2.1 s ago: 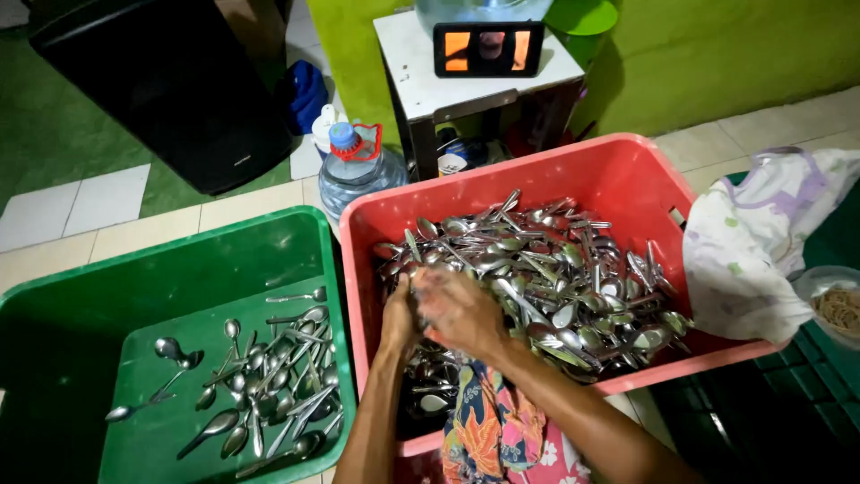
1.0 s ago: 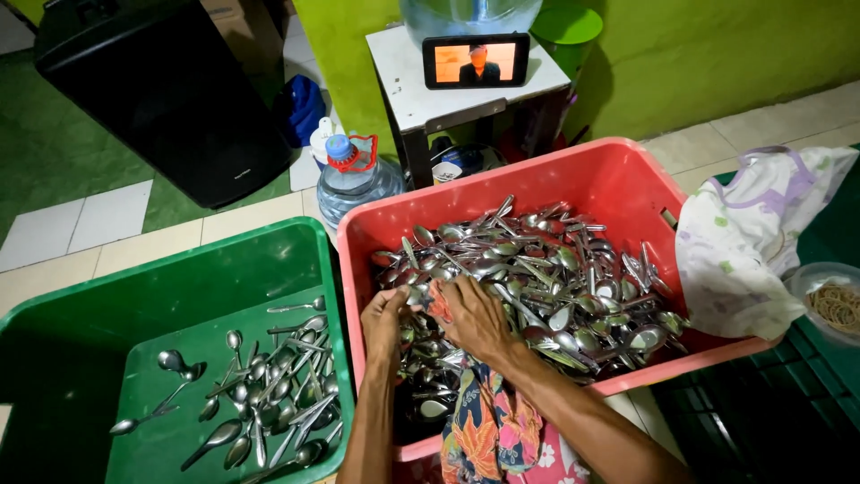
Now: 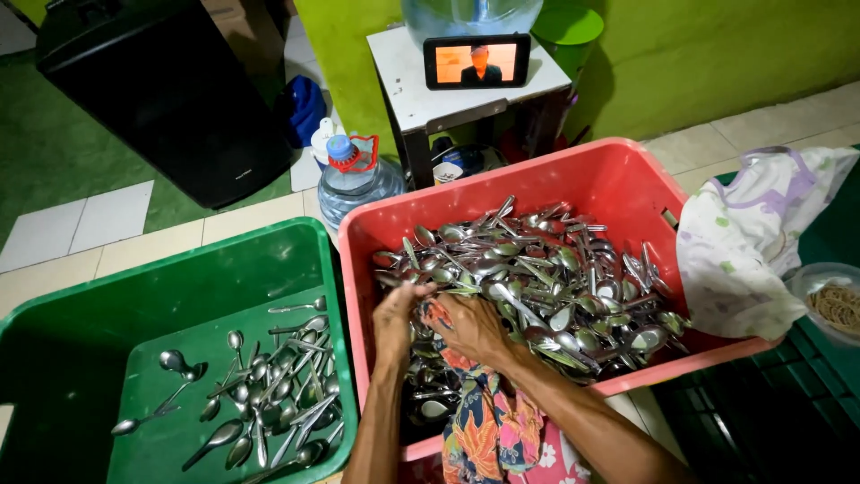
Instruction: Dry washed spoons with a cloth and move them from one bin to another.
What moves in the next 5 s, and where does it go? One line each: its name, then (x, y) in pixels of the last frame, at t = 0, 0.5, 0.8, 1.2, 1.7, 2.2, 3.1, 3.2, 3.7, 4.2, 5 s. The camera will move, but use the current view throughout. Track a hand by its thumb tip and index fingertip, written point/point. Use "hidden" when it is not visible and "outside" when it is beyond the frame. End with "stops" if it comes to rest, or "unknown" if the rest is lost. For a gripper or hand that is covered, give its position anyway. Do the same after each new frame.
floral cloth: (481, 406) (485, 401) (483, 387) (490, 379) (490, 380) (493, 375) (494, 376) (492, 375) (487, 372) (490, 383) (491, 385)
bunch of metal spoons: (417, 293) (431, 300) (447, 301) (300, 321) hidden hidden hidden hidden hidden hidden hidden
bunch of metal spoons: hidden hidden hidden hidden hidden (410, 255) (413, 253) (412, 241) (457, 309) (443, 278) (447, 301)
left hand: (407, 285)/(426, 289) (433, 310)/(445, 312) (449, 313)/(458, 328) (304, 316)/(311, 309) (415, 278)/(412, 278) (422, 277)/(418, 275) (398, 256)/(395, 254) (410, 273)/(387, 261) (455, 328)/(456, 327) (430, 308)/(438, 315) (444, 316)/(453, 328)
right hand: (435, 321)/(440, 308) (447, 299)/(445, 284) (471, 262)/(468, 274) (507, 245)/(498, 263) (496, 253)/(497, 280) (489, 257)/(495, 282) (487, 256)/(491, 276) (487, 257)/(490, 275) (482, 262)/(489, 275) (472, 275)/(471, 260) (459, 281)/(464, 267)

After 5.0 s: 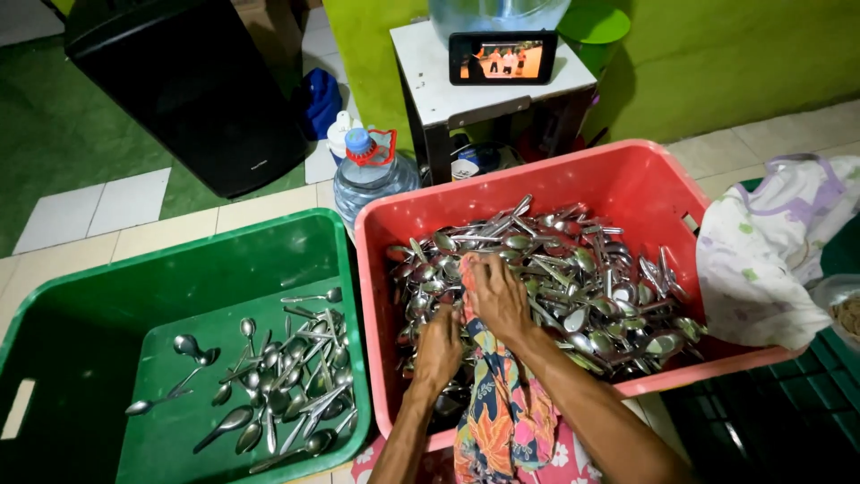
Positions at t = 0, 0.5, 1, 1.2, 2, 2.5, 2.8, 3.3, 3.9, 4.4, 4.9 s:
floral cloth: (500, 386) (493, 373) (498, 374) (499, 375) (502, 385) (495, 373) (495, 369) (491, 384) (499, 401) (512, 373) (499, 405)
bunch of metal spoons: (460, 298) (476, 275) (476, 304) (476, 308) (475, 289) (464, 288) (443, 292) (446, 292) (431, 294) (455, 306) (443, 310)
left hand: (457, 314)/(465, 327) (454, 314)/(471, 322) (471, 322)/(479, 332) (464, 325)/(475, 334) (467, 321)/(460, 323) (449, 322)/(453, 298) (440, 303)/(412, 286) (458, 292)/(481, 295) (441, 313)/(457, 318) (447, 311)/(463, 327) (448, 326)/(450, 324)
right hand: (472, 280)/(477, 266) (499, 248)/(496, 281) (503, 247)/(501, 264) (495, 259)/(501, 269) (484, 259)/(512, 288) (486, 280)/(481, 274) (486, 268)/(490, 260) (449, 293)/(460, 289) (452, 302)/(429, 279) (522, 253)/(529, 222) (463, 316)/(445, 295)

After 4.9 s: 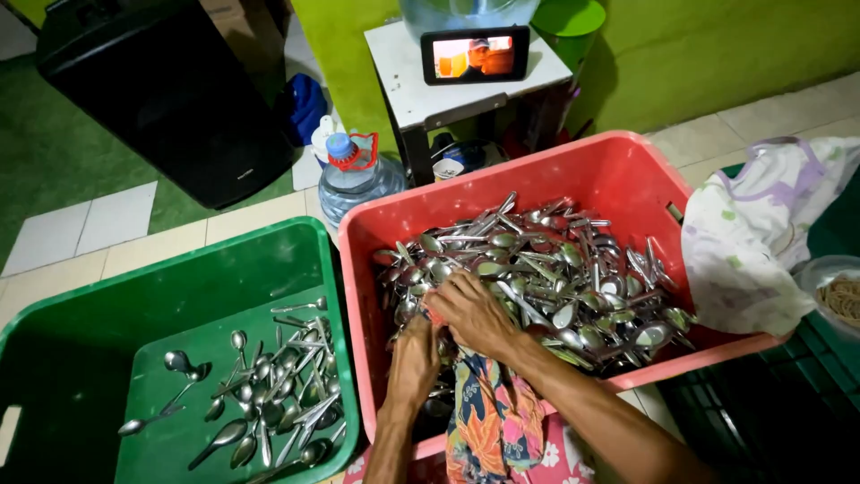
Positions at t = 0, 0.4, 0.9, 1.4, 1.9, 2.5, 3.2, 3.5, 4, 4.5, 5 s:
bunch of metal spoons: (430, 312) (432, 326) (408, 280) (436, 267) (435, 282) (416, 274) (418, 309) (421, 307) (382, 291) (431, 310) (428, 302)
left hand: (435, 328)/(438, 326) (430, 341)/(429, 348) (409, 307)/(415, 301) (397, 282)/(433, 271) (445, 305)/(439, 289) (432, 324)/(403, 285) (423, 321)/(411, 299) (433, 316)/(405, 288) (387, 288)/(411, 287) (439, 314)/(449, 319) (428, 314)/(436, 308)
right hand: (452, 316)/(432, 297) (455, 312)/(436, 281) (460, 274)/(460, 255) (434, 316)/(429, 296) (448, 298)/(447, 280) (435, 309)/(416, 287) (447, 304)/(436, 261) (451, 294)/(450, 286) (435, 314)/(442, 294) (451, 294)/(447, 278) (449, 300)/(447, 286)

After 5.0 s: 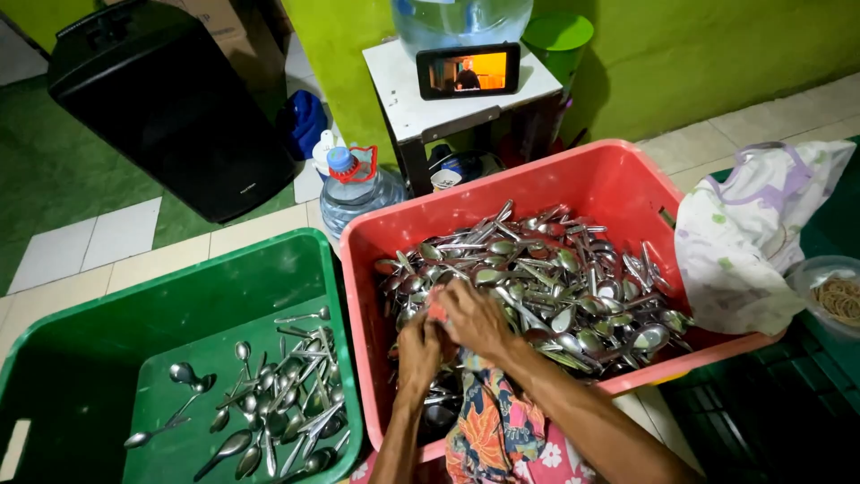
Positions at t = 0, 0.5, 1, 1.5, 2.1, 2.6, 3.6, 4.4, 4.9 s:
floral cloth: (493, 414) (489, 412) (487, 384) (490, 395) (489, 397) (485, 404) (488, 410) (490, 428) (487, 404)
bunch of metal spoons: (427, 312) (423, 321) (439, 296) (439, 305) (442, 297) (421, 292) (420, 300) (402, 298) (323, 277)
left hand: (428, 324)/(436, 318) (431, 328)/(438, 325) (433, 317)/(444, 312) (435, 318)/(438, 311) (442, 312)/(443, 323) (408, 295)/(417, 280) (411, 291)/(422, 288) (386, 285)/(392, 278) (288, 245)/(283, 236)
right hand: (448, 310)/(446, 296) (436, 309)/(425, 295) (479, 266)/(482, 268) (457, 281)/(442, 273) (450, 296)/(454, 304) (433, 317)/(445, 334) (427, 332)/(447, 325) (439, 341)/(419, 301) (439, 310)/(451, 305)

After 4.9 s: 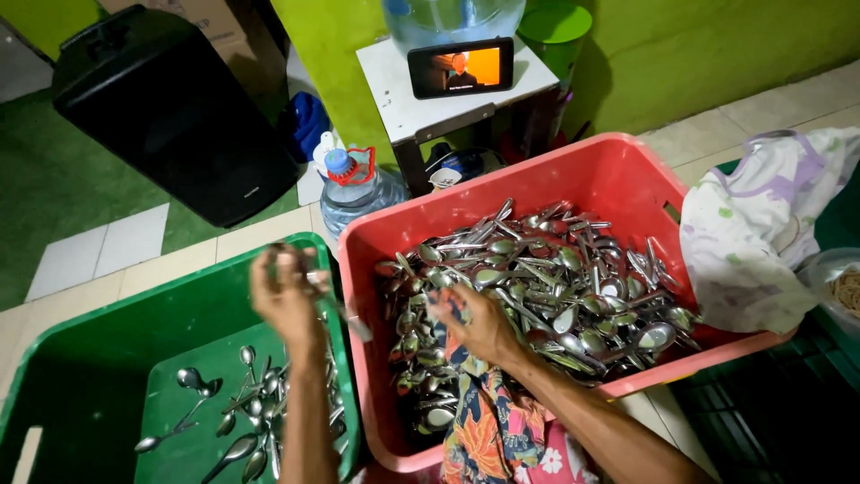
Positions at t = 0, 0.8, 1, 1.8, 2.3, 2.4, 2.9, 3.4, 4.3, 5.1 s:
floral cloth: (484, 403) (451, 349) (438, 352) (471, 306) (454, 333) (447, 338) (440, 365) (469, 362) (518, 360) (494, 355)
left hand: (280, 252)/(274, 243) (419, 317)/(428, 328) (385, 307)/(395, 316) (453, 284)/(445, 308) (393, 276)/(410, 261) (370, 278)/(391, 272) (318, 290)/(331, 272) (350, 324)/(376, 319) (484, 341)/(501, 341) (471, 337)/(473, 332)
right hand: (433, 310)/(445, 305) (453, 235)/(465, 279) (470, 240)/(457, 245) (509, 217)/(522, 184) (502, 252)/(505, 255) (503, 248)/(502, 255) (523, 328)/(499, 300) (582, 298)/(541, 282) (544, 290)/(547, 296) (513, 317)/(507, 303)

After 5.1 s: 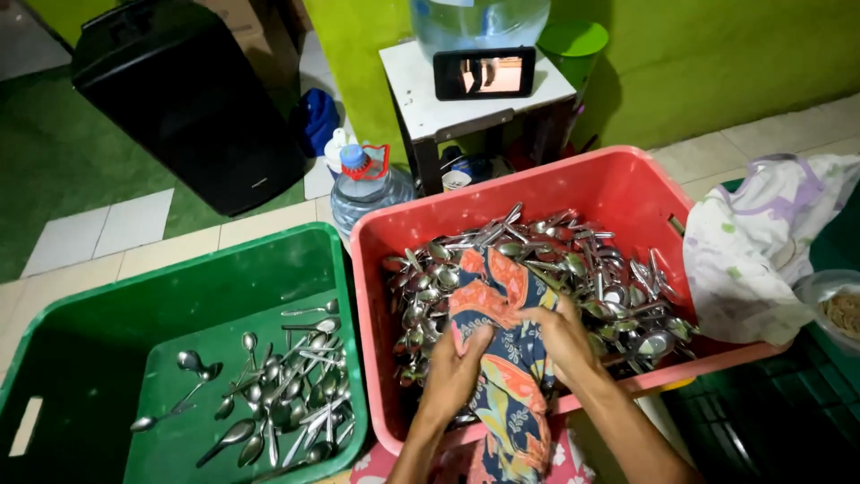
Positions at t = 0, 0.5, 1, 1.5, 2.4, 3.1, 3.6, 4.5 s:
floral cloth: (507, 352) (528, 350) (526, 368) (521, 348) (519, 349) (478, 387) (483, 387) (473, 382)
bunch of metal spoons: hidden hidden hidden hidden (425, 233) (435, 290) (430, 255) (398, 285)
left hand: (487, 333)/(488, 329) (503, 334)/(508, 344) (506, 358)/(514, 372) (431, 278)/(414, 260) (420, 236)/(418, 236) (450, 297)/(448, 295) (464, 305)/(466, 291) (409, 291)/(417, 276)
right hand: (526, 317)/(521, 303) (546, 289)/(527, 282) (522, 287)/(513, 290) (512, 282)/(524, 282) (496, 267)/(516, 272) (443, 283)/(441, 290) (467, 280)/(468, 284) (437, 301)/(436, 304)

